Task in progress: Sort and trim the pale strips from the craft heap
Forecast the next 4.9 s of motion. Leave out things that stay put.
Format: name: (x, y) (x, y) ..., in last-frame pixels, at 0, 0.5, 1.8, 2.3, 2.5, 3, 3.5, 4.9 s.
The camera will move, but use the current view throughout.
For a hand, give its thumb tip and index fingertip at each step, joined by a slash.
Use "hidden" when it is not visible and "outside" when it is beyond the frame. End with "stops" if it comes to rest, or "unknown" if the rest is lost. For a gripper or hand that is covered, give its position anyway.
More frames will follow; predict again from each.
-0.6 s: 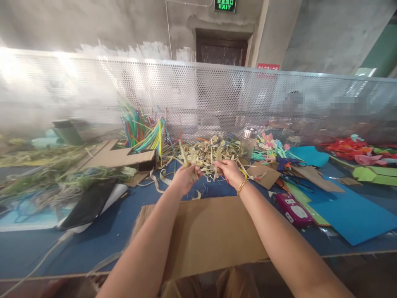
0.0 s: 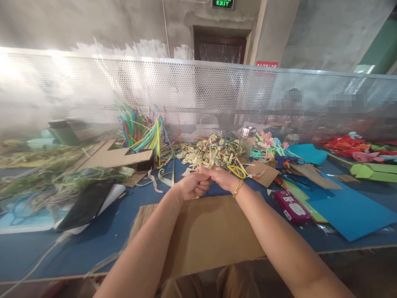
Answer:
bunch of pale strips: (203, 171) (223, 168) (221, 174) (211, 164) (214, 172) (211, 173) (211, 173) (200, 167)
notched cardboard piece: (112, 157) (112, 157) (112, 157) (112, 157) (112, 157) (99, 150) (81, 155) (81, 155)
left hand: (213, 176)/(205, 180) (212, 177)/(215, 180) (220, 183)/(214, 189) (211, 171)/(209, 180) (189, 162)/(189, 169) (134, 163)/(134, 156) (155, 164)/(154, 164) (198, 160)/(199, 165)
right hand: (201, 169)/(200, 176) (231, 142)/(230, 153) (240, 144)/(238, 155) (207, 159)/(206, 165) (217, 160)/(216, 165) (213, 164)/(212, 167) (212, 163)/(211, 168) (204, 166)/(206, 169)

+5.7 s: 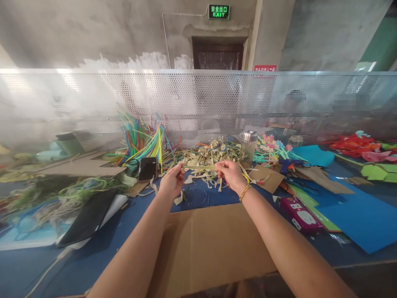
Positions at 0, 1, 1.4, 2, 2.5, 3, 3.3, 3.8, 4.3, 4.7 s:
bunch of pale strips: (200, 168) (209, 171) (204, 167) (203, 175) (202, 173) (201, 173) (203, 178) stops
left hand: (180, 165)/(181, 166) (209, 180)/(210, 174) (207, 172)/(207, 177) (205, 170)/(207, 173) (208, 172)/(206, 172) (209, 173)/(206, 172) (207, 171)/(207, 172) (209, 175)/(209, 175) stops
right hand: (216, 164)/(217, 166) (210, 171)/(211, 173) (210, 167)/(210, 167) (210, 166)/(209, 171) (210, 166)/(211, 173) (207, 169)/(208, 175) (209, 168)/(210, 170) (208, 168)/(208, 169) (209, 167)/(211, 165) (209, 167)/(210, 167)

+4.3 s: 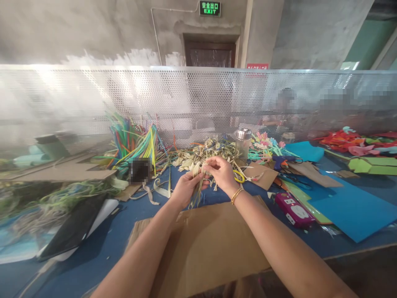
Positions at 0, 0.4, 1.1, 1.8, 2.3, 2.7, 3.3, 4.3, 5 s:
bunch of pale strips: (199, 177) (198, 177) (198, 184) (199, 180) (201, 174) (206, 172) (213, 169) stops
left hand: (206, 175)/(206, 174) (205, 174)/(205, 176) (197, 169)/(199, 170) (204, 172)/(209, 177) (206, 174)/(208, 179) (208, 176)/(208, 183) (210, 179)/(205, 190) (209, 179)/(207, 189) (210, 181)/(210, 187)
right hand: (204, 167)/(206, 164) (204, 167)/(205, 166) (203, 169)/(203, 171) (203, 166)/(204, 169) (203, 165)/(206, 168) (209, 161)/(212, 167) (223, 154)/(226, 161) stops

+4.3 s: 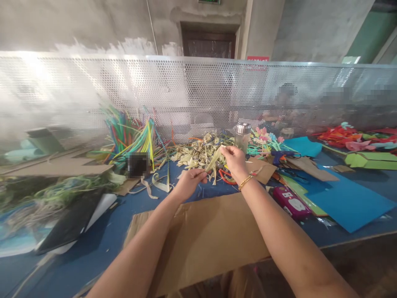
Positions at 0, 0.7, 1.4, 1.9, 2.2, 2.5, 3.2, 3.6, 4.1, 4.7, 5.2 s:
bunch of pale strips: (212, 163) (212, 163) (204, 166) (211, 165) (212, 164) (211, 164) (212, 165) (212, 165) (212, 164) (155, 152) (155, 151)
left hand: (208, 174)/(206, 183) (209, 175)/(209, 181) (207, 170)/(207, 177) (209, 174)/(209, 179) (210, 176)/(210, 180) (210, 176)/(209, 182) (210, 179)/(208, 183) (211, 179)/(208, 183) (210, 177)/(209, 180) (169, 160)/(170, 161) (169, 158)/(171, 160)
right hand: (221, 147)/(223, 153) (221, 147)/(223, 155) (208, 155)/(211, 163) (218, 150)/(220, 156) (219, 150)/(221, 157) (219, 149)/(222, 157) (219, 150)/(221, 156) (219, 151)/(222, 157) (218, 151)/(221, 157) (194, 152)/(197, 152) (197, 141)/(198, 142)

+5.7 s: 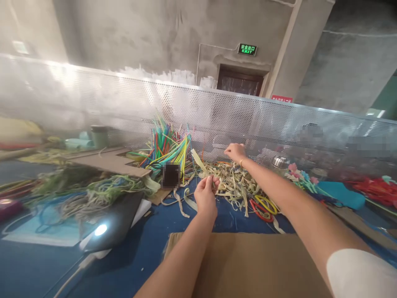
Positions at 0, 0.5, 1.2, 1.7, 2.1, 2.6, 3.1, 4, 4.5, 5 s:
bunch of pale strips: (200, 165) (207, 166) (208, 164) (217, 159) (214, 162) (181, 168) (200, 154) (220, 163) (223, 162) (218, 168)
left hand: (214, 176)/(213, 178) (218, 177)/(217, 179) (219, 177)/(218, 178) (227, 177)/(227, 176) (221, 177)/(220, 178) (193, 173)/(192, 178) (209, 170)/(210, 173) (225, 177)/(224, 179) (228, 180)/(227, 179) (224, 181)/(220, 182)
right hand: (226, 153)/(226, 155) (243, 164)/(245, 164) (247, 144)/(245, 146) (235, 162)/(235, 161) (229, 169)/(230, 167) (249, 155)/(248, 150) (220, 170)/(209, 165) (262, 159)/(260, 162) (227, 186)/(222, 184) (268, 150)/(264, 151)

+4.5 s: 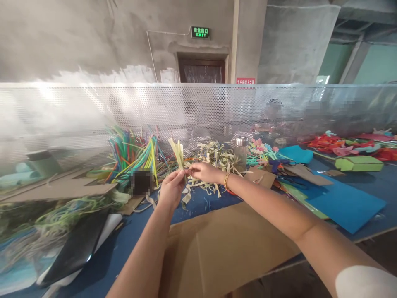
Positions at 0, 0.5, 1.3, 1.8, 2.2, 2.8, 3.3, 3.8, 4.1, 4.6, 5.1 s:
bunch of pale strips: (179, 156) (178, 162) (184, 162) (187, 160) (195, 162) (219, 186) (174, 154) (181, 158) (185, 160) (183, 158) (191, 160)
left hand: (186, 172)/(187, 171) (185, 173)/(185, 175) (188, 174)/(189, 173) (192, 174)/(193, 176) (196, 178)/(197, 182) (205, 194)/(204, 203) (181, 168)/(181, 171) (186, 172)/(187, 172) stops
right hand: (190, 177)/(186, 176) (223, 134)/(221, 136) (193, 158)/(193, 160) (199, 149)/(199, 151) (201, 145)/(201, 147) (199, 165)/(201, 164) (209, 188)/(210, 188) (191, 171)/(188, 172) (195, 171)/(195, 171) (191, 177)/(188, 179) (194, 172)/(194, 175)

